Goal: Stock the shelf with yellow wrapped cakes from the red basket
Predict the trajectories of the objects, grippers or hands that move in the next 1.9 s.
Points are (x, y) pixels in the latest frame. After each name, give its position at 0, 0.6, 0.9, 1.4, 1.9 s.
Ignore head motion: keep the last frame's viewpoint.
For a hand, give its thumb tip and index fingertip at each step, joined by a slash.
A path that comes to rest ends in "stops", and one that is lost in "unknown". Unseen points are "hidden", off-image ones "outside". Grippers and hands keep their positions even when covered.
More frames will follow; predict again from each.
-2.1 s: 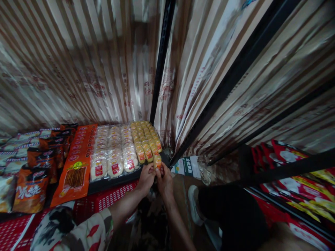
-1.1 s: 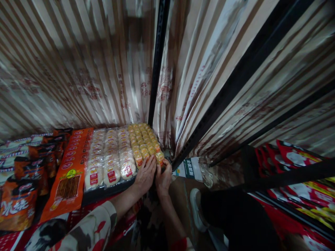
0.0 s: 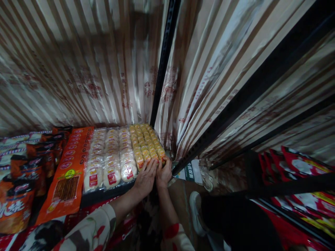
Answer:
right hand: (162, 161)/(162, 159) (162, 165)/(162, 158) (161, 168)/(161, 158) stops

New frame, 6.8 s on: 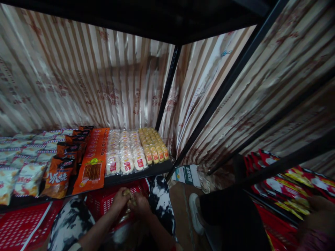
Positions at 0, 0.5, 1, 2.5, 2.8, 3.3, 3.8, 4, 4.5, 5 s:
yellow wrapped cake: (129, 197) (133, 188) (132, 184) (120, 181) (122, 183) (126, 189) (133, 189) (131, 191) (132, 189) (134, 185)
left hand: (128, 195)/(128, 189) (134, 189)/(133, 186) (135, 185)/(133, 182) (117, 187)/(114, 182) (119, 189)/(116, 185) (120, 187)/(122, 188) (127, 190)/(128, 193) (128, 192)/(128, 192) (131, 190)/(133, 191) (133, 189)/(133, 188)
right hand: (130, 203)/(132, 200) (135, 195)/(136, 194) (134, 190)/(135, 189) (125, 185)/(126, 170) (129, 187)/(129, 173) (130, 194)/(127, 185) (133, 188)/(134, 182) (132, 183)/(133, 181) (134, 179)/(136, 184) (139, 176)/(139, 177)

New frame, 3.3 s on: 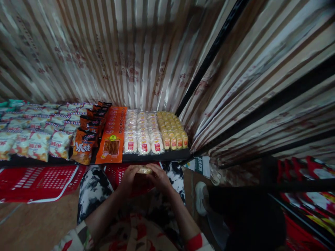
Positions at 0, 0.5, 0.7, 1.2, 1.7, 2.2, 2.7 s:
yellow wrapped cake: (144, 170) (150, 172) (148, 172) (150, 171) (152, 168) (157, 165) (161, 162)
left hand: (139, 168)/(140, 169) (145, 171)/(146, 174) (146, 173)/(146, 173) (151, 173)/(151, 173) (151, 172)/(151, 171) (159, 171)/(156, 169) (164, 167)/(160, 167)
right hand: (147, 175)/(145, 166) (151, 171)/(151, 165) (150, 166)/(151, 163) (152, 163)/(153, 167) (158, 160)/(157, 161) (161, 162)/(161, 161) (158, 165)/(161, 159)

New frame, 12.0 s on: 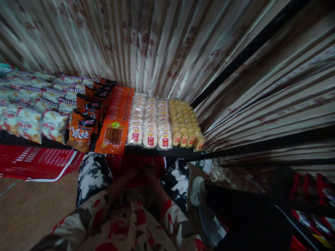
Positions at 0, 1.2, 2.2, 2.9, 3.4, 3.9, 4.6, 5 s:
yellow wrapped cake: hidden (151, 171) (167, 169) (181, 157) (188, 153) (194, 150) (195, 144) (196, 144)
left hand: (141, 172)/(141, 175) (153, 169)/(152, 168) (169, 163)/(167, 161) (180, 158)/(180, 154) (186, 153)/(188, 148) (190, 151)/(192, 148) (189, 148)/(192, 145) (189, 148)/(192, 145)
right hand: (143, 166)/(142, 166) (156, 167)/(154, 162) (164, 171)/(167, 163) (180, 161)/(182, 157) (187, 160)/(190, 154) (193, 156)/(195, 151) (194, 152)/(197, 148) (194, 152)/(196, 149)

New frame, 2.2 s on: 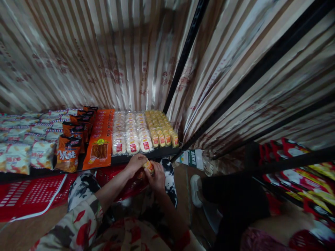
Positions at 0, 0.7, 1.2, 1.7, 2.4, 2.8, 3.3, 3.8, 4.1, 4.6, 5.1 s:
yellow wrapped cake: (149, 167) (159, 154) (166, 149) (170, 146) (170, 141) stops
left hand: (149, 160)/(147, 160) (158, 155)/(158, 151) (164, 149)/(165, 146) (166, 147)/(167, 145) (166, 146)/(168, 142) (166, 145)/(168, 142) (166, 146)/(167, 141) (167, 148)/(170, 147) stops
right hand: (147, 169)/(149, 162) (159, 157)/(161, 154) (166, 155)/(168, 150) (170, 151)/(172, 147) (171, 148)/(173, 144) (171, 148)/(172, 144) (171, 149)/(171, 144) stops

